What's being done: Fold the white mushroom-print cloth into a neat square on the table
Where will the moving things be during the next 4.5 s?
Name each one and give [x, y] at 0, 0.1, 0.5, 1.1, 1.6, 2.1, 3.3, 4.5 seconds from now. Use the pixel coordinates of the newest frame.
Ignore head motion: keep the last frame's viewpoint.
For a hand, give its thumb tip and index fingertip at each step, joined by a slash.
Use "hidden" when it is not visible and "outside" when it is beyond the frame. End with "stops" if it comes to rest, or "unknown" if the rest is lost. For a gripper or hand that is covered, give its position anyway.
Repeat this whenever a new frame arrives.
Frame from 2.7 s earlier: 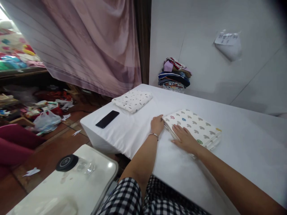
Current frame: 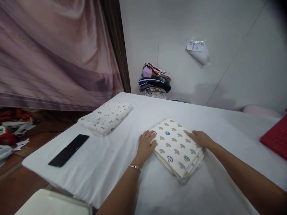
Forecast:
white mushroom-print cloth: [177, 147] [177, 147] [175, 144] [174, 142] [175, 144] [174, 146] [176, 147] [180, 140]
left hand: [154, 141]/[157, 135] [154, 141]/[157, 135] [179, 169]/[179, 153] [185, 176]/[188, 167] [186, 182]/[189, 172] [191, 194]/[193, 177] [159, 135]/[154, 129] [160, 140]/[154, 134]
right hand: [187, 133]/[190, 136] [188, 132]/[190, 135] [193, 135]/[193, 138] [198, 135]/[196, 135] [198, 140]/[196, 139] [179, 137]/[177, 129] [175, 123]/[175, 118] [201, 131]/[204, 128]

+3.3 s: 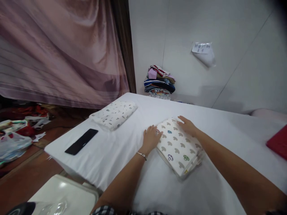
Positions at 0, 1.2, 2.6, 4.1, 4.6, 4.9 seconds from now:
white mushroom-print cloth: [178, 145] [181, 139] [178, 138] stops
left hand: [161, 133]/[157, 127] [162, 137]/[156, 131] [207, 152]/[199, 147] [204, 150]/[201, 151] [203, 150]/[201, 153] [199, 149]/[202, 151]
right hand: [178, 122]/[178, 118] [203, 131]/[206, 129] [204, 144]/[208, 148] [204, 142]/[208, 147] [211, 138]/[209, 136] [206, 138]/[204, 137]

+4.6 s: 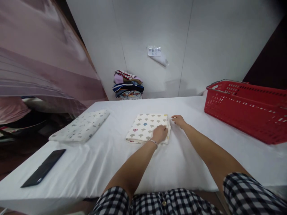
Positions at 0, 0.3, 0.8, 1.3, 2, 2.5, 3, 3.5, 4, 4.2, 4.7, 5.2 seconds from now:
left hand: [166, 129]/[166, 132] [164, 130]/[167, 131] [165, 131]/[167, 125] [167, 122]/[166, 118] [169, 124]/[168, 118] [150, 114]/[151, 114] [137, 127]/[133, 126] [134, 130]/[133, 126] [135, 130]/[133, 126] [134, 130]/[133, 127] [135, 131]/[133, 127] [137, 133]/[135, 128]
right hand: [172, 120]/[171, 118] [170, 121]/[168, 120] [172, 116]/[172, 116] [170, 112]/[170, 113] [216, 95]/[218, 95] unknown

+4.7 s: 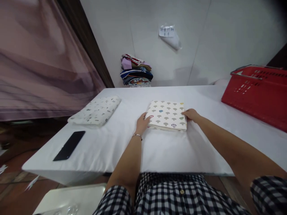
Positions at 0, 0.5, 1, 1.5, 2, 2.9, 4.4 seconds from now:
left hand: [149, 117]/[147, 112] [152, 119]/[149, 114] [153, 118]/[149, 114] [152, 129]/[151, 119] [149, 128]/[149, 119] [151, 124]/[150, 118] [151, 126]/[148, 117]
right hand: [180, 113]/[182, 113] [183, 111]/[187, 109] [179, 130]/[174, 122] [186, 130]/[181, 124] [187, 131]/[181, 124] [178, 127]/[174, 122] [168, 124]/[160, 117]

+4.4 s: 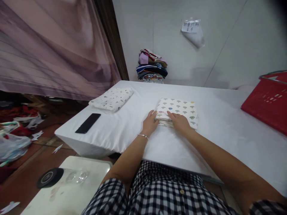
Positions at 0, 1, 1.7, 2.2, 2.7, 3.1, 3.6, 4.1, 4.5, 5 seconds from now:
left hand: [158, 119]/[157, 111] [167, 123]/[167, 124] [165, 124]/[167, 122] [160, 123]/[161, 121] [157, 125]/[160, 122] [157, 125]/[158, 123] [158, 125]/[159, 125] [165, 112]/[163, 107] [164, 116]/[163, 110] [165, 116]/[163, 111]
right hand: [176, 121]/[168, 113] [175, 119]/[168, 111] [174, 121]/[168, 115] [173, 121]/[167, 114] [174, 122]/[167, 117] [181, 124]/[173, 118] [193, 127]/[184, 122] [193, 128]/[184, 123] [196, 116]/[193, 112] [188, 106]/[190, 107]

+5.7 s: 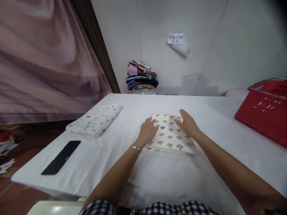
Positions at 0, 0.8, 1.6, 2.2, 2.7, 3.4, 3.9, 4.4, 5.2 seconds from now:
white mushroom-print cloth: [170, 131] [170, 132] [170, 131] [170, 131] [176, 130] [178, 131] stops
left hand: [158, 126]/[156, 120] [164, 123]/[160, 116] [155, 126]/[149, 123] [157, 129]/[152, 129] [162, 131]/[155, 130] [164, 142]/[154, 130] [163, 154]/[156, 139] [161, 153]/[157, 140] [152, 147]/[162, 141]
right hand: [175, 120]/[178, 111] [172, 127]/[178, 120] [191, 131]/[196, 126] [188, 130]/[192, 125] [192, 126]/[197, 119] [195, 137]/[196, 126] [195, 136]/[198, 128] [196, 137]/[198, 129] [201, 140]/[198, 131]

